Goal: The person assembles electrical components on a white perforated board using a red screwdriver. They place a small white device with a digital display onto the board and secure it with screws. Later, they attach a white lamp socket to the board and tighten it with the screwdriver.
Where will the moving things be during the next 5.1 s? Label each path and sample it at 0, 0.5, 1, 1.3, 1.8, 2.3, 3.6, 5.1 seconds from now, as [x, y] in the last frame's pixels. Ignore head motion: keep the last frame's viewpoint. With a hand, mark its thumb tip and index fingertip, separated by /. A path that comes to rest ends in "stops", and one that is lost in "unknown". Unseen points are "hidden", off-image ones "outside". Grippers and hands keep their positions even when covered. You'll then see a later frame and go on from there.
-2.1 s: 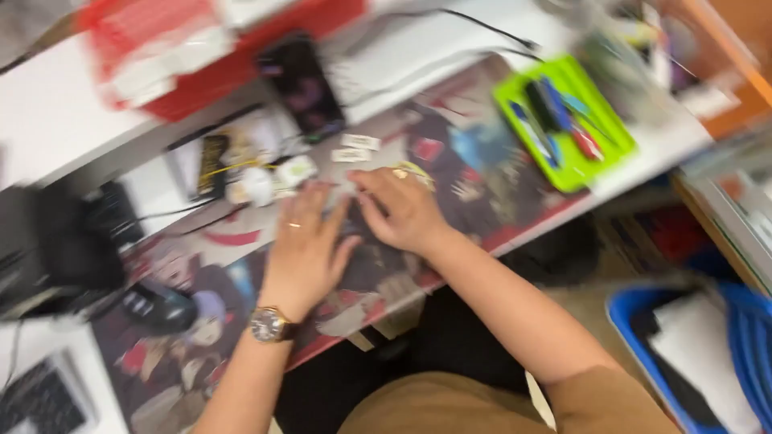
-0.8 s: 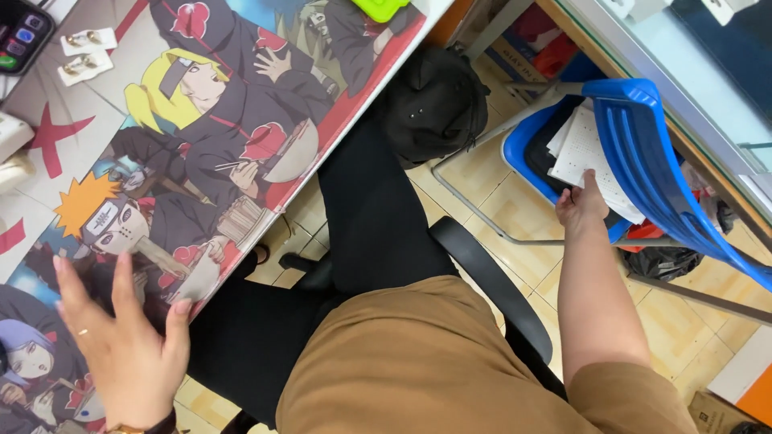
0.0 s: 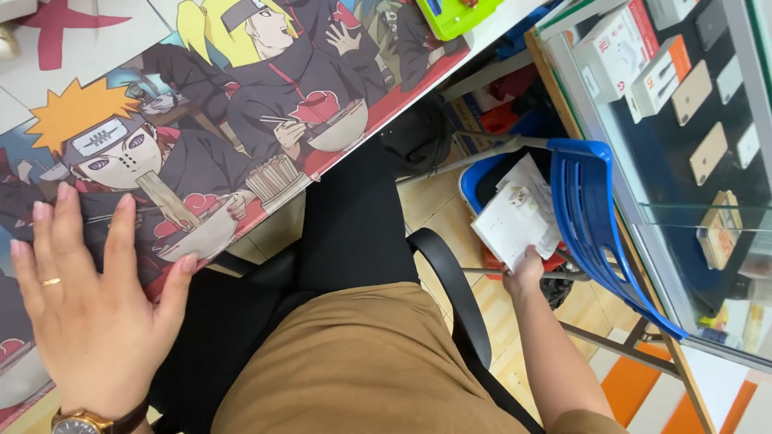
white perforated board: [511, 225] [444, 166] [70, 172] [49, 205] [30, 270] [152, 348] stops
red screwdriver: outside outside outside outside outside outside [320, 60] [340, 201]
white switch with green rocker: [521, 195] [471, 96] [124, 116] [119, 152] [88, 226] [204, 307] stops
white fuse holder with yellow wire: hidden [441, 102] [59, 89] [52, 127] [35, 192] [161, 287] stops
left hand: [189, 254]/[123, 203] [133, 272]/[76, 216] [27, 292]/outside [148, 307]/[3, 229] [127, 248]/[21, 178] [116, 229]/[23, 167] [84, 286]/[57, 240] [88, 329]/[100, 330]
right hand: [531, 247]/[526, 247] [486, 172]/[459, 147] [169, 285]/[152, 278] [233, 240]/[207, 230] [395, 14]/[396, 14] outside [358, 88]/[355, 63] [300, 244]/[335, 213]

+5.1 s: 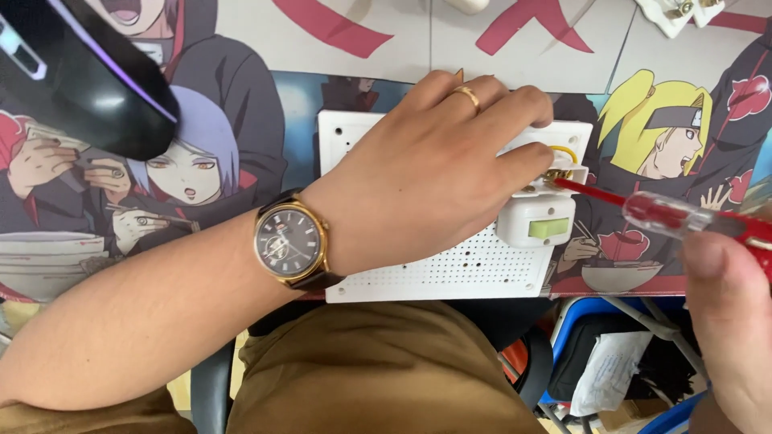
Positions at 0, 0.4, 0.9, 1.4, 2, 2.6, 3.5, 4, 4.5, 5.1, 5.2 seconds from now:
red screwdriver: [682, 217] [716, 214] [716, 175] [721, 210] [730, 260] outside hidden hidden outside outside outside
left hand: [497, 155]/[510, 168] [496, 155]/[533, 168] [532, 150]/[577, 157] [502, 165]/[563, 173] [507, 151]/[573, 162] unknown
right hand: [693, 245]/[676, 225] [705, 257]/[734, 224] [738, 205]/[736, 178] [680, 271]/[749, 165] [703, 305]/outside unknown

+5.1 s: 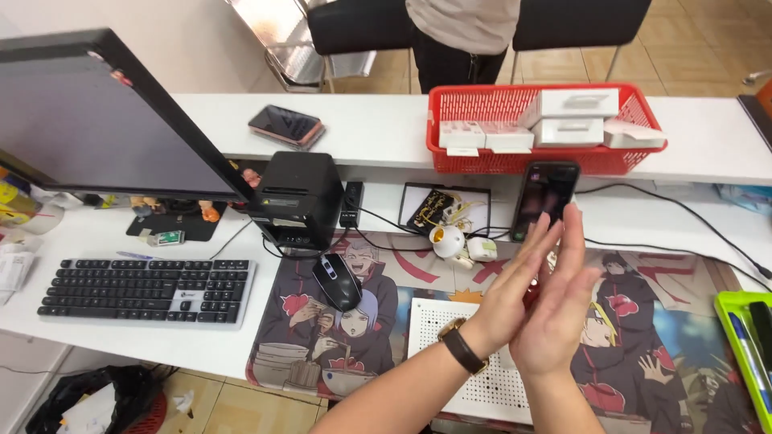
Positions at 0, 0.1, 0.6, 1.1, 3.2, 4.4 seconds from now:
red screwdriver: [532, 293] [533, 298] [527, 302] [501, 323] hidden [548, 414]
left hand: [539, 256]/[558, 226] [537, 265]/[554, 237] [493, 266]/[501, 232] [499, 255]/[519, 225] unknown
right hand: [599, 271]/[576, 210] [605, 268]/[581, 209] [538, 264]/[518, 241] [511, 269]/[497, 256] [519, 326]/[521, 303] [564, 404]/[565, 375]

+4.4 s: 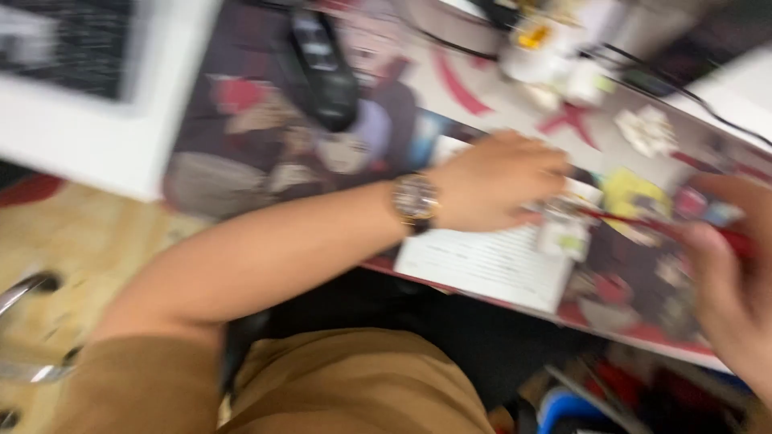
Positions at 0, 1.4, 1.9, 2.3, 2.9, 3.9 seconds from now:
white perforated board: [497, 231] [497, 231] [497, 231] [499, 167] [563, 143] [585, 61]
red screwdriver: [669, 229] [637, 189] [647, 188] stops
white switch with green rocker: [564, 239] [564, 239] [564, 239] [563, 175] [598, 131] [580, 3]
white fuse holder with yellow wire: [567, 205] [567, 205] [567, 205] [571, 140] [634, 70] outside
left hand: [539, 223]/[548, 198] [541, 171]/[561, 153] [539, 170]/[567, 163] [515, 136]/[544, 133] [553, 65]/[585, 50] [586, 7]/outside
right hand: [696, 221]/[692, 185] [622, 203]/[648, 188] [598, 280]/[597, 269] [512, 271]/[549, 205] [588, 135]/[644, 83] [624, 51]/[658, 24]

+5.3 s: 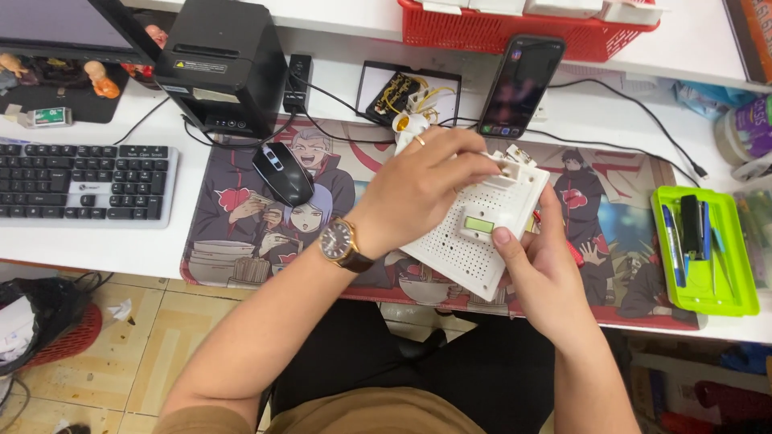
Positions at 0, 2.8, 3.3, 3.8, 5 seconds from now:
white perforated board: [473, 219] [455, 256] [455, 262] [424, 232] [424, 232]
white switch with green rocker: [479, 225] [504, 248] [508, 261] [474, 244] [476, 257]
right hand: [494, 228]/[533, 174] [527, 233]/[517, 219] [530, 257]/[528, 230] [547, 254]/[552, 238] unknown

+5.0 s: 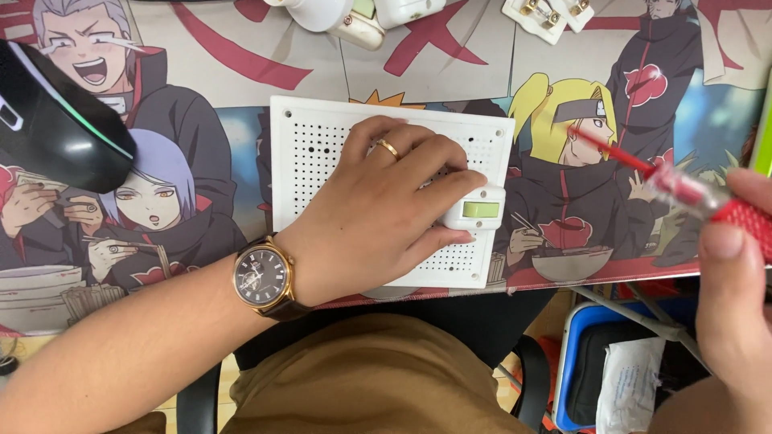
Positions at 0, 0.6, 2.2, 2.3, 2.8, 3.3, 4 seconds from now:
white perforated board: [388, 195] [388, 195] [384, 145] [384, 148] [381, 176] [433, 176] [428, 166]
red screwdriver: hidden [582, 125] [582, 125] [582, 125] [582, 125] [582, 125] [629, 133]
white switch with green rocker: [476, 209] [532, 115] outside outside outside outside outside
left hand: [465, 237]/[470, 189] [549, 161]/[548, 92] outside outside outside outside [437, 262]/[455, 163]

